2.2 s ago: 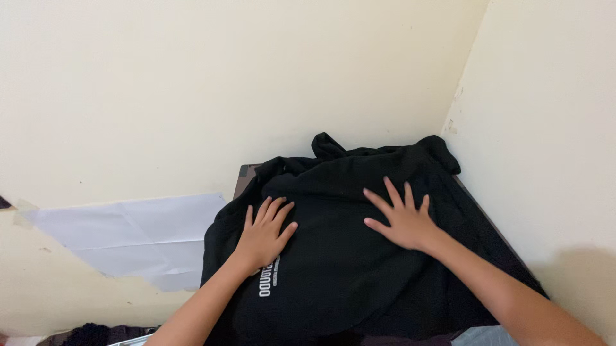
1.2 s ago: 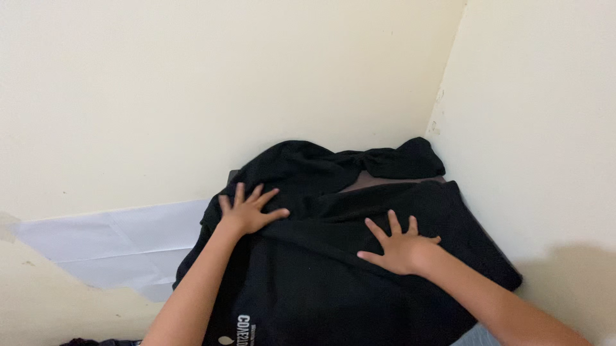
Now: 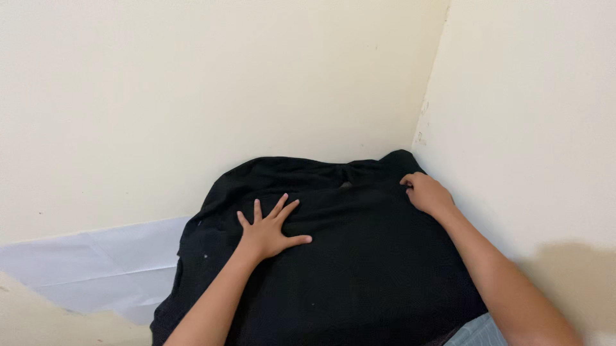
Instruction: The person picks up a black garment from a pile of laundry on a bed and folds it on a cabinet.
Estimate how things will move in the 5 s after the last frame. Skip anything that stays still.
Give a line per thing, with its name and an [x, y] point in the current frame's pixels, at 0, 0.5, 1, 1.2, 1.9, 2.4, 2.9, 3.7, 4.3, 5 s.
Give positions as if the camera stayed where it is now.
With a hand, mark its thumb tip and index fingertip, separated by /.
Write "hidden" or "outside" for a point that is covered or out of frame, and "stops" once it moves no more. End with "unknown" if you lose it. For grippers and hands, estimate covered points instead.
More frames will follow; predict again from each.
black sweatshirt with white logo: [332, 261] [330, 267] [328, 267] [329, 268] [330, 255] [333, 249] [328, 253] [332, 251] [334, 254] [329, 243]
left hand: [311, 244]/[296, 202] [285, 212]/[282, 208] [283, 207]/[274, 187] [304, 217]/[297, 204] [299, 214]/[289, 193] [310, 200]/[297, 188] [284, 201]/[286, 188] [327, 218]/[301, 197] [312, 199]/[295, 194] [224, 189]/[223, 177]
right hand: [412, 185]/[406, 183] [390, 192]/[392, 183] [355, 233]/[367, 204] [360, 221]/[369, 195] [368, 205]/[369, 184] [354, 196]/[365, 170] [347, 209]/[355, 186] [335, 226]/[330, 210] [389, 193]/[395, 186] [376, 160]/[375, 155]

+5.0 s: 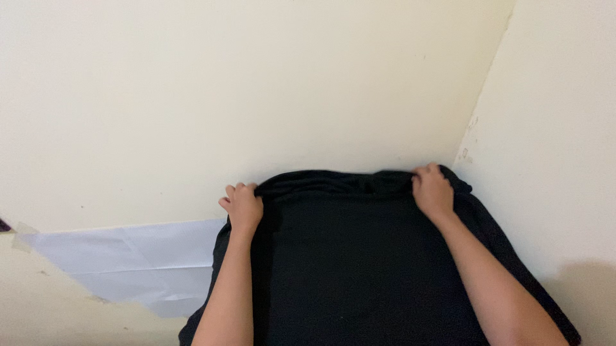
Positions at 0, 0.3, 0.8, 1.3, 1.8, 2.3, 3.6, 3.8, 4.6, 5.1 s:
black sweatshirt with white logo: [361, 264] [359, 252] [365, 281] [367, 267] [368, 260] [368, 270] [359, 290] [356, 280] [365, 286] [375, 289]
left hand: [255, 199]/[255, 187] [248, 170]/[250, 164] [250, 195]/[247, 201] [282, 210]/[281, 196] [301, 198]/[286, 190] [310, 233]/[314, 222] [241, 216]/[236, 218] [233, 205]/[230, 210] [343, 289]/[342, 259] [337, 254]/[322, 270]
right hand: [416, 178]/[415, 173] [479, 146]/[472, 139] [449, 202]/[441, 193] [453, 183]/[447, 176] [440, 186]/[441, 178] [449, 195]/[450, 188] [464, 211]/[462, 205] [470, 199]/[469, 195] [433, 253]/[428, 245] [452, 261]/[440, 256]

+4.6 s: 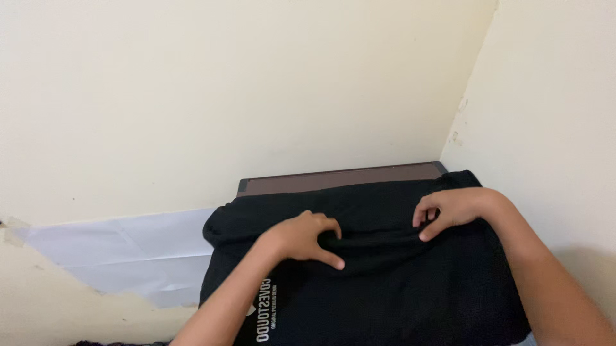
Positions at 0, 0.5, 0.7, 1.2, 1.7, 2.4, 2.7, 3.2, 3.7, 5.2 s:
left hand: [337, 267]/[336, 239] [330, 233]/[316, 250] [313, 245]/[302, 232] [266, 243]/[282, 233] [277, 231]/[286, 232] [284, 223]/[276, 224] [277, 228]/[268, 201] [268, 220]/[265, 197] [257, 216]/[257, 207] [284, 240]/[278, 219]
right hand: [423, 232]/[419, 225] [441, 236]/[430, 233] [454, 233]/[444, 219] [488, 222]/[475, 218] [422, 312]/[408, 290] [390, 173]/[385, 184] [419, 207]/[413, 191] [439, 213]/[424, 185] [430, 203]/[440, 191] [466, 200]/[476, 186]

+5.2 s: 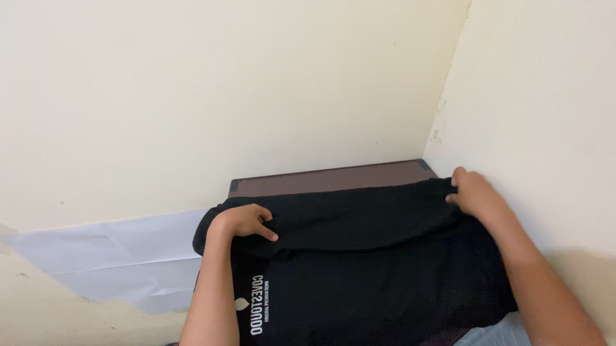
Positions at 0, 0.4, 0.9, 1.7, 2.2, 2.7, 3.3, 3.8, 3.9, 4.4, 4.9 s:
left hand: [274, 241]/[269, 221] [348, 226]/[347, 204] [341, 228]/[337, 205] [338, 227]/[334, 204] [338, 227]/[335, 204] [339, 228]/[335, 204] [270, 226]/[255, 207] [207, 211]/[213, 206] [210, 209]/[213, 210] [281, 199]/[268, 193] [303, 230]/[306, 212]
right hand: [447, 198]/[456, 184] [365, 224]/[366, 205] [393, 215]/[395, 196] [447, 192]/[446, 189] [444, 204]/[437, 178] [393, 213]/[394, 190] [383, 223]/[383, 201] stops

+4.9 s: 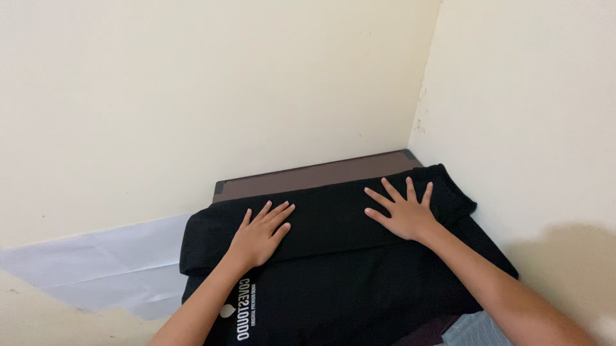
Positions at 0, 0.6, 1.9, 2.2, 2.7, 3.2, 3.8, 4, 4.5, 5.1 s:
black sweatshirt with white logo: [342, 258] [334, 245] [327, 257] [326, 248] [337, 255] [320, 217] [308, 200] stops
left hand: [289, 225]/[291, 206] [282, 199]/[283, 184] [360, 284]/[354, 289] [373, 286]/[351, 279] [294, 306]/[298, 298] [313, 232]/[296, 222] [304, 173]/[298, 171] [305, 176]/[296, 173] [302, 177]/[294, 173] [277, 172]/[284, 170]
right hand: [367, 213]/[367, 191] [355, 189]/[354, 168] [425, 318]/[424, 291] [442, 255]/[450, 245] [454, 216]/[455, 223] [420, 213]/[413, 206] [385, 145]/[387, 145] [385, 148]/[398, 149] [342, 174]/[350, 161] [364, 174]/[370, 153]

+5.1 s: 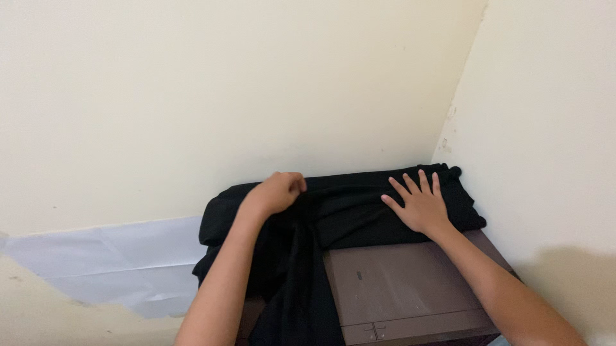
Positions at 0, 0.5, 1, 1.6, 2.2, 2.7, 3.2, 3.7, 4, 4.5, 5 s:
black sweatshirt with white logo: [322, 223] [325, 222] [334, 224] [338, 220] [346, 215] [343, 215] [332, 211] [326, 213] [322, 213] [326, 214] [341, 230]
left hand: [293, 192]/[300, 190] [239, 233]/[223, 227] [233, 191]/[235, 189] [241, 216]/[263, 203] [216, 207]/[228, 195] [290, 202]/[275, 165] [291, 195]/[284, 176] [269, 195]/[255, 180] [256, 195]/[251, 175] [300, 200]/[289, 180] [321, 219]/[306, 195]
right hand: [384, 200]/[391, 178] [320, 272]/[337, 279] [348, 201]/[348, 208] [385, 223]/[406, 197] [438, 186]/[432, 168] [431, 183]/[438, 175] [408, 174]/[418, 149] [443, 174]/[435, 157] [446, 161]/[446, 159] [358, 208]/[357, 187] [385, 231]/[385, 207]

